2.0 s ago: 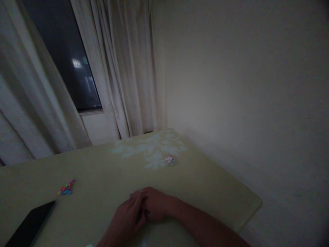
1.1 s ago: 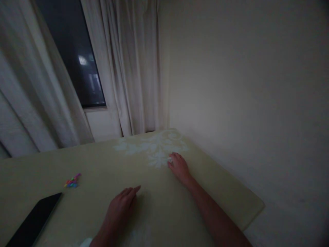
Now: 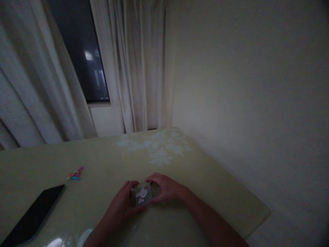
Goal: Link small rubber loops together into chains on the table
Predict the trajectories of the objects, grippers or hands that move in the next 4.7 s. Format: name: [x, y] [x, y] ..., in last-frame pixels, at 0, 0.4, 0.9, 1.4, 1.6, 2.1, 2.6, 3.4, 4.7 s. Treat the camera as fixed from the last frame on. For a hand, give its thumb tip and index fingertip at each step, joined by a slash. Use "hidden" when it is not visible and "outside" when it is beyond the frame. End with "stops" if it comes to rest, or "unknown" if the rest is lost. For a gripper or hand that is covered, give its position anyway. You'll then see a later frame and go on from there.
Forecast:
clear plastic lid with white label: [142, 193] [144, 193] [167, 164] stops
small clear plastic box: [142, 198] [141, 198] [141, 189] [142, 187] [142, 184] [131, 184] [129, 189] [130, 187] [130, 187]
bunch of colorful rubber loops: hidden hidden [143, 187] [144, 189] [144, 190] [146, 192] [146, 191] [146, 189] [153, 196]
left hand: [140, 204]/[140, 187] [141, 203]/[138, 180] [138, 195]/[138, 179] [130, 195]/[142, 180] [131, 197]/[148, 184] [129, 188]/[126, 174] [127, 192]/[120, 176] [142, 195]/[147, 194] [133, 199]/[135, 196]
right hand: [150, 207]/[145, 182] [151, 206]/[145, 179] [169, 172]/[171, 160] [140, 201]/[145, 187] [141, 201]/[145, 188] [138, 207]/[144, 182] [143, 194]/[142, 191] [149, 190]/[145, 189] [153, 202]/[148, 190]

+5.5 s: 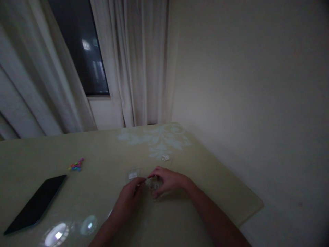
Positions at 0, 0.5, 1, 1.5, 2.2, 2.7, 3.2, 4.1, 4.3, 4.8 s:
left hand: [143, 183]/[147, 182] [130, 182]/[129, 188] [130, 186]/[134, 186] [139, 190]/[146, 185] [138, 189]/[141, 191] [136, 181]/[140, 178] [127, 180]/[129, 183] [144, 192]/[152, 191] [145, 192]/[148, 194] [143, 186]/[147, 189]
right hand: [155, 200]/[147, 179] [148, 183]/[147, 182] [154, 190]/[150, 180] [151, 181]/[148, 181] [146, 190]/[144, 180] [148, 176]/[145, 177] [154, 170]/[150, 167] [160, 187]/[158, 187] [161, 184]/[160, 185] [161, 178]/[159, 177]

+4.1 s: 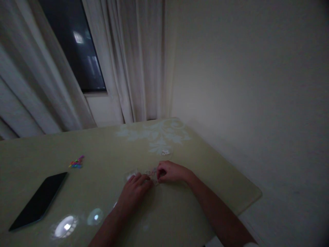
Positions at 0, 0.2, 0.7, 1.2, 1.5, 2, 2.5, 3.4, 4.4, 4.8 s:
pink rubber loop chain: hidden hidden hidden [137, 169] [139, 171] [141, 175] [150, 177] [137, 171] stops
left hand: [146, 187]/[153, 185] [146, 187]/[149, 188] [144, 181]/[148, 184] [137, 172]/[137, 168] [137, 173]/[138, 171] [139, 175]/[140, 174] [144, 180]/[146, 181] [134, 172]/[135, 170] [136, 174]/[140, 171] [136, 174]/[139, 171]
right hand: [160, 181]/[159, 181] [162, 178]/[160, 179] [162, 172]/[160, 171] [158, 181]/[156, 181] [159, 181]/[155, 180] [159, 180]/[158, 178] [153, 177]/[153, 175] [138, 192]/[138, 189] [146, 178]/[143, 175] [148, 175]/[145, 174]

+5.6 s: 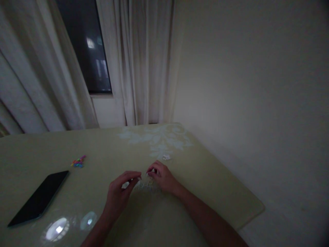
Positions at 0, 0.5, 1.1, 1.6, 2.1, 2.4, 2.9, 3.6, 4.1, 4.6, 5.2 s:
pink rubber loop chain: [141, 177] [145, 181] [142, 176] [142, 176] [144, 179] [143, 179] [127, 169] hidden hidden hidden hidden
left hand: [138, 178]/[141, 176] [142, 182]/[146, 180] [139, 177]/[140, 175] [138, 177]/[140, 175] [141, 181]/[144, 179] [141, 180]/[144, 177] [126, 170]/[126, 169] [120, 180]/[131, 177] [140, 185]/[149, 181] [139, 186]/[148, 182] [142, 178]/[143, 177]
right hand: [148, 173]/[147, 173] [144, 182]/[146, 179] [159, 163]/[159, 162] [153, 178]/[152, 176] [146, 181]/[145, 179] [145, 181]/[144, 181] [147, 177]/[146, 176] [154, 171]/[152, 171] [151, 180]/[152, 180] [153, 181]/[154, 180] [151, 180]/[150, 178]

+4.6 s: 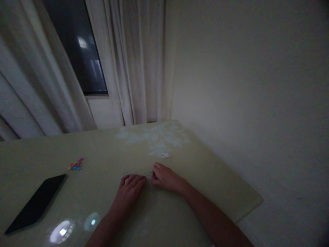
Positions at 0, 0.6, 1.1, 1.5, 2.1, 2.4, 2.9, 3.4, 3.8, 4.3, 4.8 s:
yellow rubber loop chain: hidden [143, 176] [144, 180] [146, 183] [145, 181] [144, 181] [149, 179] [147, 183] [146, 183] [148, 183] [137, 177]
left hand: [138, 185]/[147, 181] [141, 178]/[142, 176] [140, 179]/[141, 179] [145, 183]/[147, 180] [142, 181]/[144, 180] [141, 182]/[144, 179] [143, 183]/[148, 181] [145, 183]/[146, 182] [143, 183]/[145, 181] [146, 184]/[149, 183] [136, 177]/[137, 173]
right hand: [153, 179]/[153, 178] [150, 179]/[149, 177] [152, 185]/[153, 184] [145, 183]/[146, 181] [163, 179]/[162, 176] [163, 181]/[163, 181] [153, 180]/[155, 179] [148, 184]/[150, 182] [148, 177]/[152, 176] [146, 184]/[148, 181] [148, 176]/[148, 175]

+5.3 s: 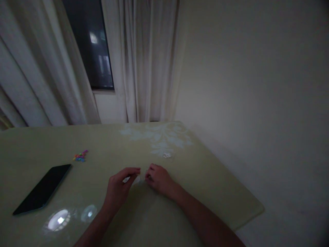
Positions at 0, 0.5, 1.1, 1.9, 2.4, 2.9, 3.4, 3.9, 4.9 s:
yellow rubber loop chain: [139, 172] [139, 172] [141, 175] [145, 178] [143, 176] [128, 166] hidden hidden hidden
left hand: [137, 173]/[140, 172] [135, 172]/[140, 170] [137, 174]/[142, 173] [143, 179]/[148, 178] [142, 176]/[145, 174] [126, 166]/[129, 166] [128, 174]/[138, 170] [130, 172]/[139, 163] [136, 170]/[139, 166]
right hand: [146, 179]/[146, 179] [153, 176]/[153, 175] [152, 182]/[152, 180] [145, 178]/[147, 178] [144, 175]/[145, 176] [147, 170]/[149, 171] [148, 171]/[148, 171] [147, 170]/[148, 171] [146, 175]/[146, 175]

